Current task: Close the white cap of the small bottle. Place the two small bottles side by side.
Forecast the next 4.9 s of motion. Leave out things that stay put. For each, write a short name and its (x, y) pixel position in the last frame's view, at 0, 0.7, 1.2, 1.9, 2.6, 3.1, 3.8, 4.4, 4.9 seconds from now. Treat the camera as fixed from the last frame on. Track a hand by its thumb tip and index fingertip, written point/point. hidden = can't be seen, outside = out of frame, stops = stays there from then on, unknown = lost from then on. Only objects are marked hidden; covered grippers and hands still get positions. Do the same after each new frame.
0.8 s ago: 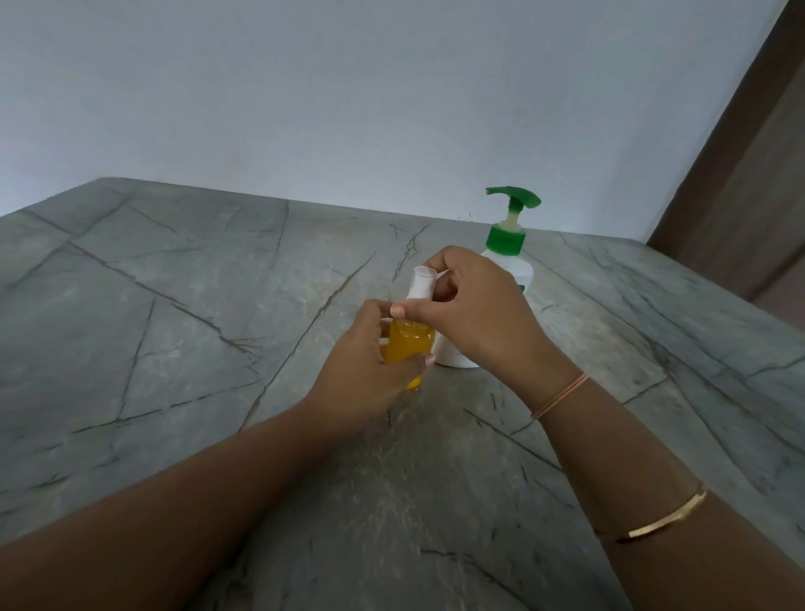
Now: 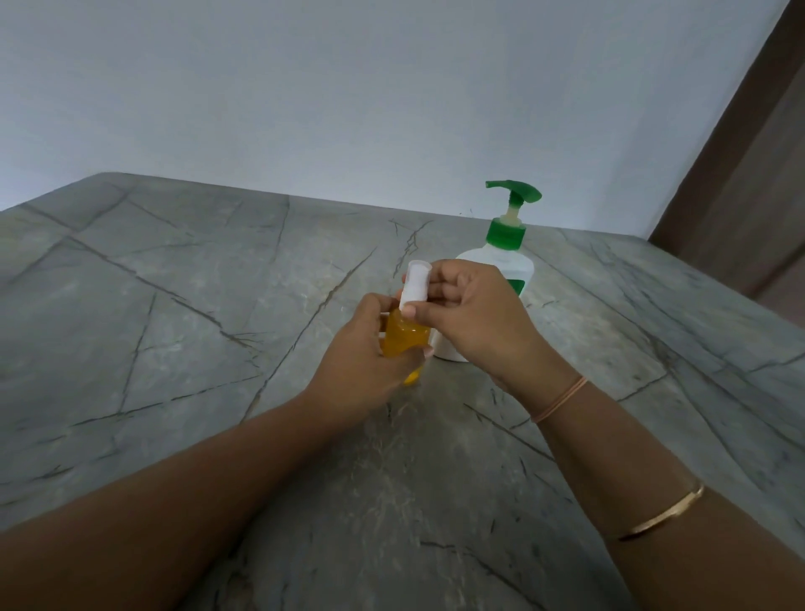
small yellow bottle with white cap: (407, 328) (408, 328) (408, 330) (421, 336) (564, 293) (529, 269) (540, 264) stops
white Dettol bottle with green pump: (498, 276) (498, 276) (498, 276) (498, 276) (498, 276) (498, 276) (498, 276) (516, 290) (614, 283)
left hand: (433, 339)/(406, 298) (436, 353)/(424, 306) (433, 354)/(426, 314) (449, 363)/(426, 316) (438, 359)/(424, 316) (429, 356)/(418, 317) (431, 353)/(421, 312) (488, 322)/(475, 291) (583, 308)/(574, 287)
right hand: (396, 307)/(403, 275) (402, 308)/(401, 276) (402, 308)/(402, 285) (407, 326)/(421, 302) (561, 272)/(572, 277) (528, 246)/(535, 252) (571, 221)/(571, 234) (527, 284)/(515, 264) (630, 276)/(625, 253)

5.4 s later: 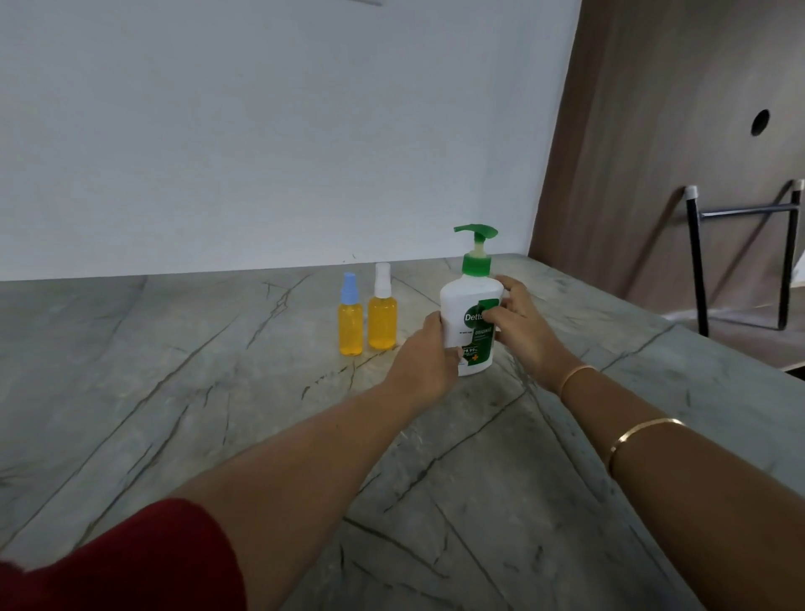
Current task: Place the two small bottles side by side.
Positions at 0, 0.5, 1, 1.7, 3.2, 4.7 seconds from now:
small yellow bottle with white cap: (382, 311) (382, 311) (381, 311) (314, 322) (231, 316) (231, 316)
small yellow bottle with blue cap: (350, 317) (350, 317) (350, 315) (283, 325) (198, 324) (198, 324)
white Dettol bottle with green pump: (470, 314) (477, 312) (477, 312) (477, 312) (477, 312) (343, 319)
left hand: (458, 344)/(445, 317) (376, 336)/(356, 308) (361, 325)/(336, 297) (294, 333)/(280, 312) (272, 310)/(259, 282) (322, 342)/(313, 323)
right hand: (485, 311)/(484, 277) (400, 316)/(387, 298) (376, 316)/(399, 272) (301, 328)/(312, 304) (322, 349)/(325, 346) (326, 333)/(358, 291)

